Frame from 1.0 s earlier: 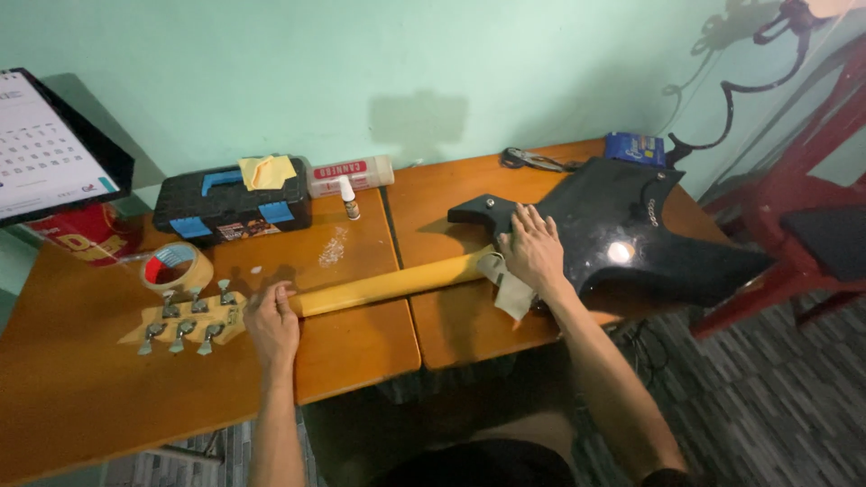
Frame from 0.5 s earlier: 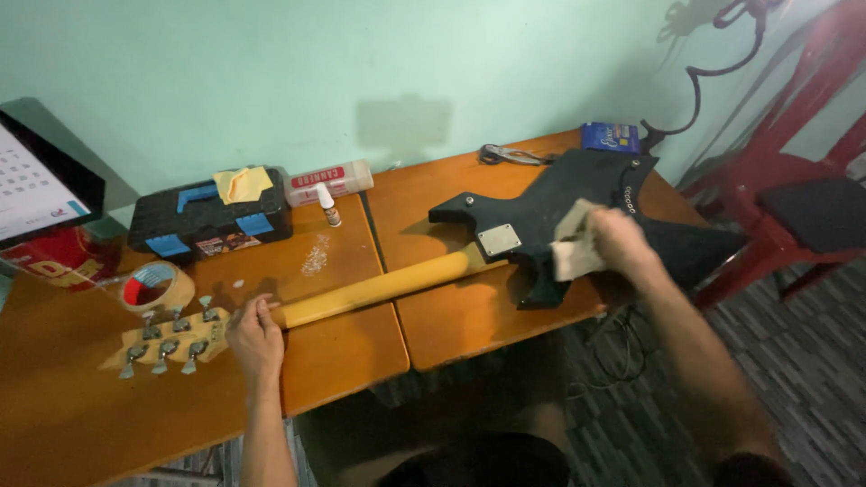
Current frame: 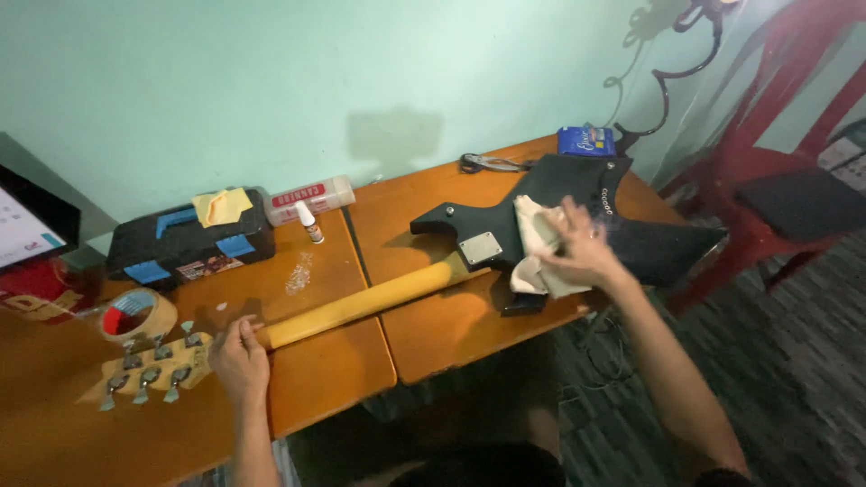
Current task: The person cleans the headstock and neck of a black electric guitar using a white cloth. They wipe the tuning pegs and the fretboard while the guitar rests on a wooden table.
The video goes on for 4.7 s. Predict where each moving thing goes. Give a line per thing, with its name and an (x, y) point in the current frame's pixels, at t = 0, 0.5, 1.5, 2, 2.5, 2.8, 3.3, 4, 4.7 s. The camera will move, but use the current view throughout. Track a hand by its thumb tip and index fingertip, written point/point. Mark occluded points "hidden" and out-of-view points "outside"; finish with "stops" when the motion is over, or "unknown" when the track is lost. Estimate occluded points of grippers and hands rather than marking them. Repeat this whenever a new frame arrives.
off-white cleaning cloth: (543, 249) (570, 197) (424, 322) (318, 272) (305, 250) (293, 243) (159, 210) (134, 249) (134, 249)
small white-capped glue bottle: (309, 223) (309, 223) (309, 223) (309, 223) (281, 214) (283, 226) (288, 247) stops
left hand: (244, 322)/(255, 320) (246, 320)/(258, 317) (249, 324)/(255, 316) (324, 284)/(305, 247) (338, 273)/(301, 232) (284, 257)/(281, 239) (167, 225)/(155, 206) (242, 302)/(236, 291) (258, 322)/(263, 313)
right hand: (534, 250)/(545, 204) (574, 193)/(577, 173) (419, 294)/(422, 304) (354, 265)/(347, 252) (436, 287)/(422, 265) (448, 289)/(441, 269) (460, 289)/(451, 277) (465, 253)/(453, 247) (463, 240)/(456, 233)

